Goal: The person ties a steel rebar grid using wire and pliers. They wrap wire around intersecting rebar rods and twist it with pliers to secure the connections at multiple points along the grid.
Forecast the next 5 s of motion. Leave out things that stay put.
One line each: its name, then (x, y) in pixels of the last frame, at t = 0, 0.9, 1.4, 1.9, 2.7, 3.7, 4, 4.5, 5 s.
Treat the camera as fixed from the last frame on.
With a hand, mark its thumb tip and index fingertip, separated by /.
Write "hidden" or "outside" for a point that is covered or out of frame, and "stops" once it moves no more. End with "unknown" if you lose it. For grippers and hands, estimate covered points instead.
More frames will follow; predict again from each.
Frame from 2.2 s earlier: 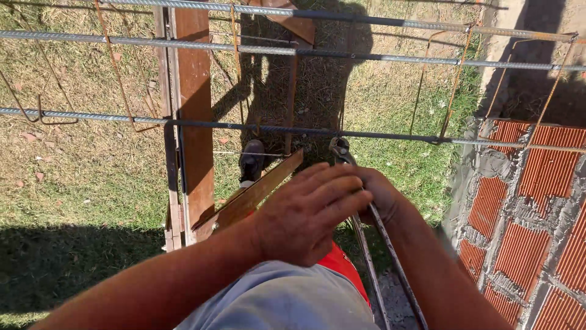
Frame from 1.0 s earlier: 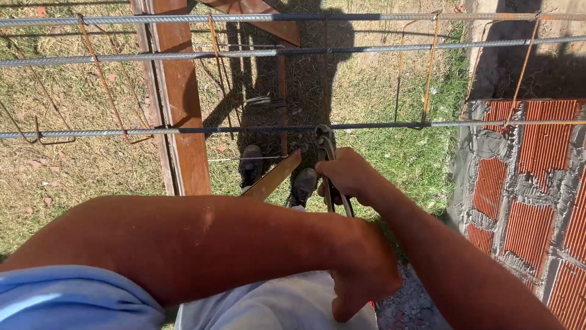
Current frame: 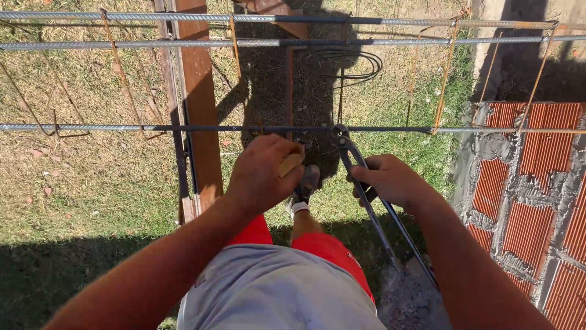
long steel pliers: (374, 202) (349, 211) (369, 209) (381, 203) (396, 200) (391, 196) (391, 200) (382, 203) (367, 206)
coil of tie wire: (346, 67) (324, 97) (317, 122) (322, 122) (316, 136) (339, 90) (340, 89) (436, 127) (365, 134)
left hand: (304, 166)/(301, 148) (314, 123)/(322, 137) (313, 134)/(321, 143) (315, 133)/(326, 139) (322, 144)/(330, 153) (446, 258)/(467, 250) (473, 281)/(460, 256) (455, 307)/(419, 270) (433, 329)/(412, 295)
right hand: (353, 171)/(354, 179) (334, 189)/(336, 203) (347, 183)/(353, 199) (354, 174)/(362, 187) (355, 161)/(352, 161) (353, 163)/(354, 165) (354, 161)/(355, 164) (334, 168)/(363, 178) (339, 168)/(336, 182)

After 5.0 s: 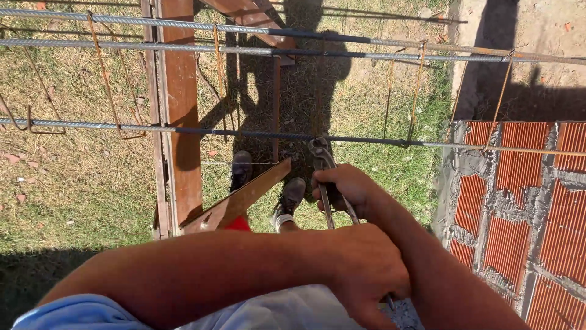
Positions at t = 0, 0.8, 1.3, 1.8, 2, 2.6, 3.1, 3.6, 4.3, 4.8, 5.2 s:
long steel pliers: (341, 209) (344, 218) (341, 211) (345, 217) (344, 216) (348, 213) (355, 213) (331, 217) (333, 217) (336, 218) (346, 213)
coil of tie wire: (334, 135) (248, 143) (395, 142) (383, 180) (390, 171) (389, 172) (377, 206) (272, 198) (342, 195) (371, 172) (384, 172)
left hand: (397, 328)/(381, 296) (349, 313)/(397, 300) outside/(369, 292) (393, 320)/(414, 284) (381, 309)/(397, 277) (391, 305)/(406, 276) (424, 311)/(403, 278) (355, 328)/(338, 311) (385, 329)/(359, 283) (401, 322)/(368, 287) (377, 291)/(379, 278)
right hand: (317, 174)/(314, 188) (313, 173)/(312, 187) (317, 176)/(322, 182) (320, 175)/(312, 187) (318, 172)/(311, 182) (323, 169)/(316, 174) (307, 176)/(327, 185) (309, 181)/(309, 187) (311, 178)/(316, 185) (313, 175)/(312, 180) (320, 166)/(314, 172)

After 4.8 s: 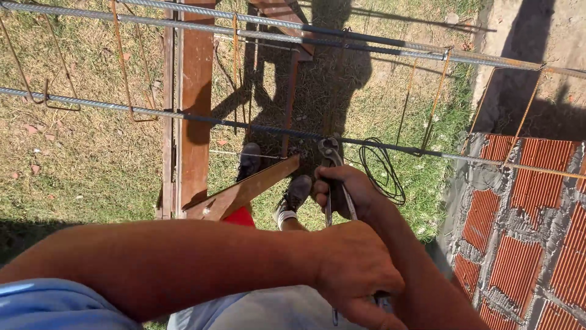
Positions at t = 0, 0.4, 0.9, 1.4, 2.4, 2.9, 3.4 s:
long steel pliers: (342, 215) (352, 211) (344, 209) (363, 245) (344, 202) (376, 174) (386, 198)
coil of tie wire: (382, 171) (397, 173) hidden hidden hidden hidden hidden
left hand: (401, 329)/(368, 289) (377, 294)/(381, 281) (384, 268)/(369, 272) (359, 244)/(356, 206) (303, 153)/(304, 131) (283, 139)/(291, 130) (282, 142)/(290, 134)
right hand: (321, 170)/(320, 175) (329, 162)/(322, 168) (319, 163)/(313, 177) (331, 198)/(334, 212) (345, 227)/(343, 220) (351, 174)/(362, 173) (356, 218)/(361, 214)

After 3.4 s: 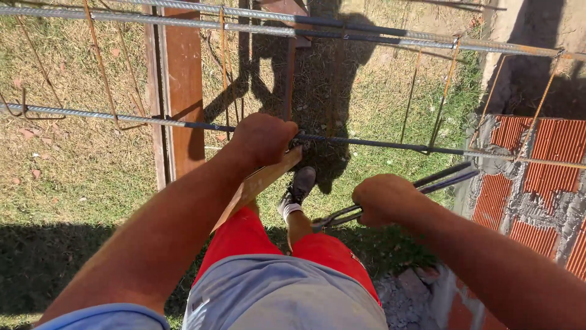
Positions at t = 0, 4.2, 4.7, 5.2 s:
long steel pliers: (394, 195) hidden outside hidden
coil of tie wire: hidden (292, 266) outside outside
left hand: (281, 141)/(289, 132) (294, 255)/(307, 246) outside outside

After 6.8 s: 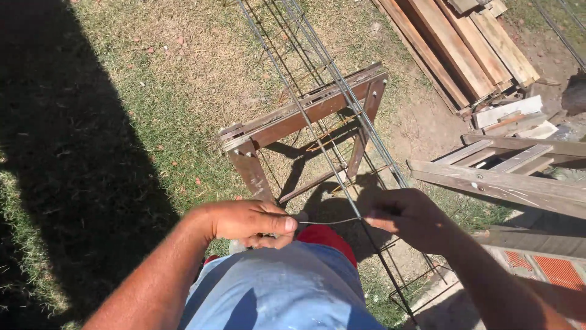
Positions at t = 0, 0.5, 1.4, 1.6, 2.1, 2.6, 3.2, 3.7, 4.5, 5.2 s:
coil of tie wire: (275, 233) (277, 213) hidden hidden (268, 138) (265, 136) (270, 130) (270, 115) (270, 86) (267, 118)
rusty rectangular rebar stirrup: (352, 187) (352, 187) (341, 142) (340, 139) (336, 143) (334, 145) (337, 148) (342, 135) (332, 143) (332, 143)
left hand: (295, 220)/(277, 247) (318, 195)/(304, 211) (311, 147)/(305, 129) (310, 143)/(309, 122) (309, 142)/(316, 131) (309, 144)/(309, 138) (303, 145)/(307, 142) (307, 126)/(289, 136) (307, 105)/(311, 103) (301, 147)/(306, 137)
right hand: (369, 220)/(368, 224) (389, 207)/(399, 216) (331, 137)/(330, 132) (329, 135)/(331, 133) (327, 134)/(331, 133) (328, 135)/(329, 131) (311, 146)/(316, 152) (309, 147)/(316, 151) stops

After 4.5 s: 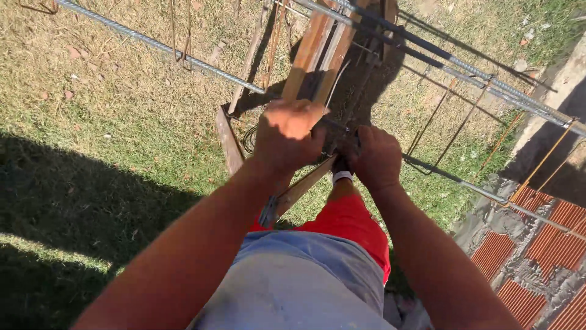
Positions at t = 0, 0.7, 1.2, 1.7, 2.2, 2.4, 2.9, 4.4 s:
coil of tie wire: (253, 139) (272, 142) (270, 148) (265, 148) (270, 135) (270, 132) (271, 124) (290, 242)
left hand: (320, 121)/(324, 113) (335, 137)/(333, 122) (335, 144)/(329, 130) (328, 139)/(325, 135) (333, 137)/(331, 137) (331, 137)/(330, 136) (331, 133)/(326, 137) (356, 215)/(347, 227)
right hand: (344, 144)/(361, 138) (347, 147)/(364, 141) (348, 153)/(356, 145) (345, 148)/(353, 146) (345, 153)/(357, 150) (342, 155)/(357, 151) (341, 151)/(355, 151) (380, 184)/(377, 155)

